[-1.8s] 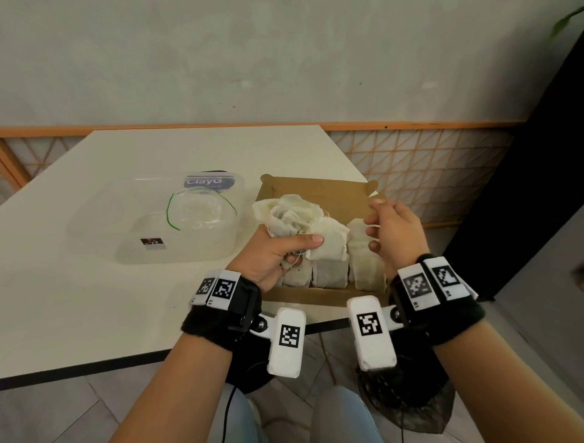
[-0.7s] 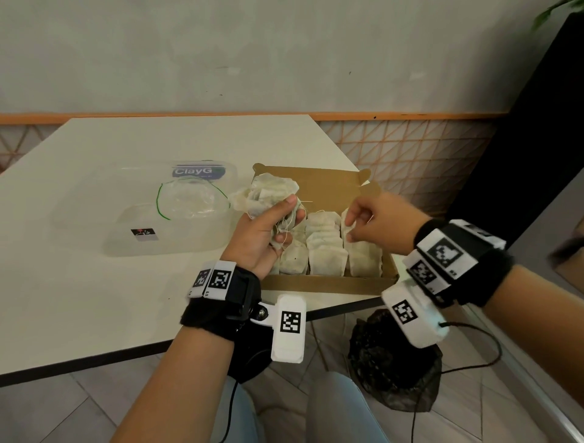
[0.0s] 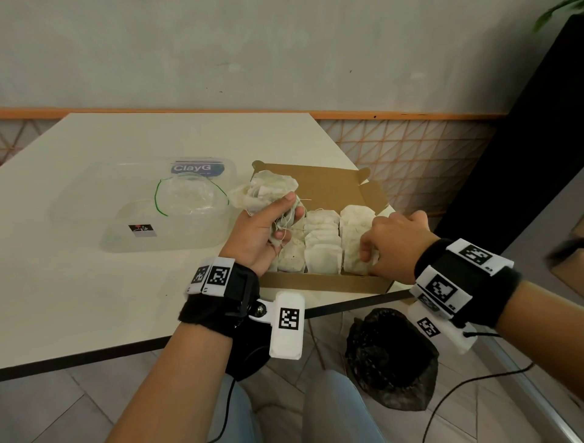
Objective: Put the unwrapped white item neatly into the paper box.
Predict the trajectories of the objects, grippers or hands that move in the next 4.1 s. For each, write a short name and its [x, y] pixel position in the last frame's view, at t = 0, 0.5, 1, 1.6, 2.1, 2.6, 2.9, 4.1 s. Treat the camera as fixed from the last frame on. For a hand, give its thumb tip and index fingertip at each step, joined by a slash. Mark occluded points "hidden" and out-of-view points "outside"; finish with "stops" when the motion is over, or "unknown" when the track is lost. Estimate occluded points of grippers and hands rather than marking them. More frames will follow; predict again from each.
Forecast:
bunch of white tea bags: [266, 193] [265, 194] [283, 198] [265, 203] stops
white tea bag: hidden hidden hidden [323, 176] [336, 260] [325, 254] [315, 254] [319, 259]
left hand: [293, 195]/[290, 194] [294, 195]/[290, 194] [267, 171]/[298, 186] [278, 185]/[286, 195] [268, 181]/[275, 190] [269, 181]/[276, 192] [269, 182]/[276, 192] [300, 203]/[299, 199]
right hand: [363, 254]/[360, 257] [377, 223]/[372, 214] [306, 206]/[317, 192] [331, 164]/[337, 165] [331, 245]/[328, 242] [326, 237]/[324, 225] [317, 257]/[314, 262] [325, 201]/[328, 199]

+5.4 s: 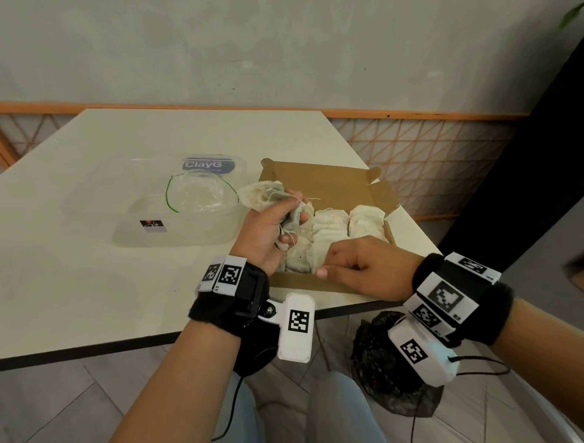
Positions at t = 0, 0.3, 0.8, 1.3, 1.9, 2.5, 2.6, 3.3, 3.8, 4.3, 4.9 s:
white tea bag: [319, 256] [318, 252] [325, 256] [331, 259] [331, 259] [331, 259] hidden hidden hidden hidden hidden
white tea bag: hidden hidden [310, 214] [304, 251] [309, 239] [330, 218] [334, 247] [329, 255] [323, 251] [322, 249] [327, 253]
left hand: [297, 198]/[298, 196] [297, 198]/[296, 195] [287, 190]/[304, 197] [289, 197]/[301, 197] [282, 192]/[293, 195] [296, 194]/[295, 196] stops
right hand: [315, 271]/[336, 283] [315, 260]/[329, 276] [295, 209]/[314, 197] [322, 202]/[326, 198] [307, 231]/[314, 235] [339, 214]/[337, 207] [344, 242]/[340, 233] [337, 259]/[333, 247] [321, 265]/[336, 275] [317, 269]/[319, 281] [327, 260]/[326, 275]

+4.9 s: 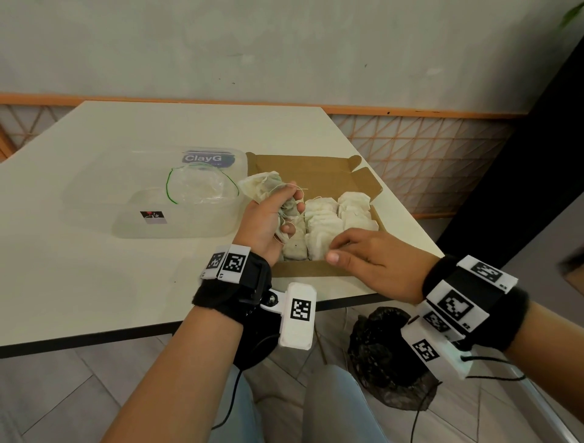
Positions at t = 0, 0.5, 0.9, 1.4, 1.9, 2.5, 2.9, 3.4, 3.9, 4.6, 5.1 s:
bunch of white tea bags: [267, 189] [279, 194] [292, 203] [297, 186] [308, 182] [297, 184] [286, 177] [298, 183] [301, 188] [305, 191] [315, 184]
left hand: [293, 184]/[294, 188] [280, 176]/[298, 185] [301, 188]/[320, 196] [301, 182]/[308, 187] [297, 184]/[307, 190] [297, 186]/[305, 197] [280, 181]/[294, 186] [295, 189]/[305, 194] [300, 188]/[309, 192] stops
right hand: [327, 251]/[325, 268] [324, 219]/[321, 219] [302, 196]/[307, 188] [316, 194]/[315, 193] [323, 188]/[318, 183] [306, 199]/[315, 198] [303, 208]/[312, 204] [326, 185]/[333, 190] [317, 192]/[315, 178] [333, 185]/[340, 170] [343, 180]/[340, 180]

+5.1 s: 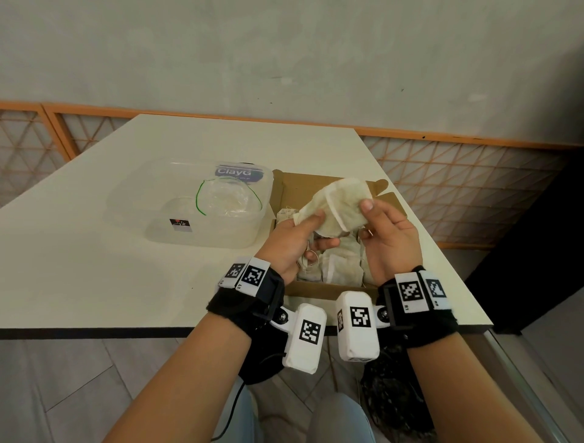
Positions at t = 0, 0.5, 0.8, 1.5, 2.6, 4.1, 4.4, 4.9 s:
bunch of white tea bags: [335, 206] [320, 211] [298, 195] [302, 188] [280, 199] [327, 225] [380, 247] [386, 267]
white tea bag: hidden hidden [305, 230] [342, 212] [328, 233] [329, 237] hidden hidden
white tea bag: hidden hidden hidden [289, 214] [260, 220] [303, 231] [306, 232] [299, 232]
left hand: [323, 209]/[331, 213] [321, 211]/[329, 214] [295, 196]/[322, 200] [299, 189]/[318, 194] [278, 193]/[298, 194] [330, 217]/[332, 223] [323, 208]/[341, 231] [313, 207]/[333, 226]
right hand: [362, 205]/[359, 205] [341, 210]/[347, 207] [311, 241]/[315, 229] [345, 212]/[344, 206] [327, 225]/[329, 205] [325, 219]/[327, 222] [384, 235]/[381, 231] [384, 262]/[388, 258]

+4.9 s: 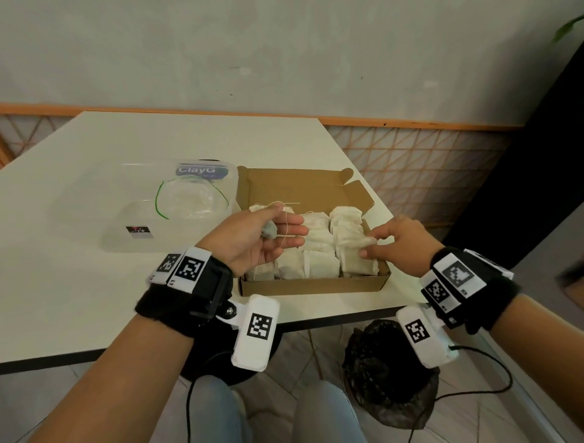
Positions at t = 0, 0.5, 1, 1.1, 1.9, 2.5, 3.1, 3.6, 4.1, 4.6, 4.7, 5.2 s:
white tea bag: [269, 229] [268, 227] [285, 226] [291, 229] [285, 208] [290, 211] [274, 236] [272, 227] [294, 201] [269, 251] [264, 258] [261, 262]
left hand: [282, 202]/[303, 220] [279, 201]/[300, 216] [278, 174]/[325, 229] [296, 178]/[329, 221] [288, 193]/[289, 196] [292, 215]/[287, 203] [278, 221]/[276, 211] [288, 178]/[295, 191] [291, 214]/[284, 211] [243, 259]/[241, 223] stops
right hand: [355, 251]/[359, 246] [355, 251]/[357, 250] [323, 217]/[316, 194] [286, 230]/[285, 199] [286, 202]/[288, 197] [277, 203]/[282, 200] [294, 187]/[298, 185] [278, 237]/[269, 214] [292, 193]/[291, 195] [266, 239]/[263, 239] [259, 251]/[258, 248] [258, 253]/[252, 252]

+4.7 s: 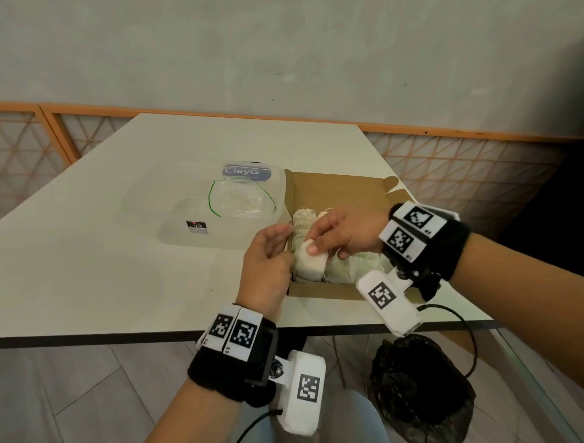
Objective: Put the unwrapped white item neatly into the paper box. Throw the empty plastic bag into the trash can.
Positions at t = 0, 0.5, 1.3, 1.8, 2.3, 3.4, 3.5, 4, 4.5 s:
clear plastic container: [214, 204] [214, 204] [214, 204] [207, 205] [199, 211] stops
left hand: [290, 263]/[292, 229] [293, 260]/[293, 229] [284, 218]/[292, 205] [256, 226]/[276, 226] [254, 234]/[276, 228] [256, 234]/[276, 231] [256, 235]/[276, 232] stops
right hand: [307, 252]/[307, 250] [305, 254]/[301, 253] [386, 202]/[385, 196] [404, 258]/[410, 259] [339, 206]/[323, 197] [289, 238]/[295, 254] [302, 237]/[305, 254] [318, 280]/[314, 264] [284, 234]/[295, 257]

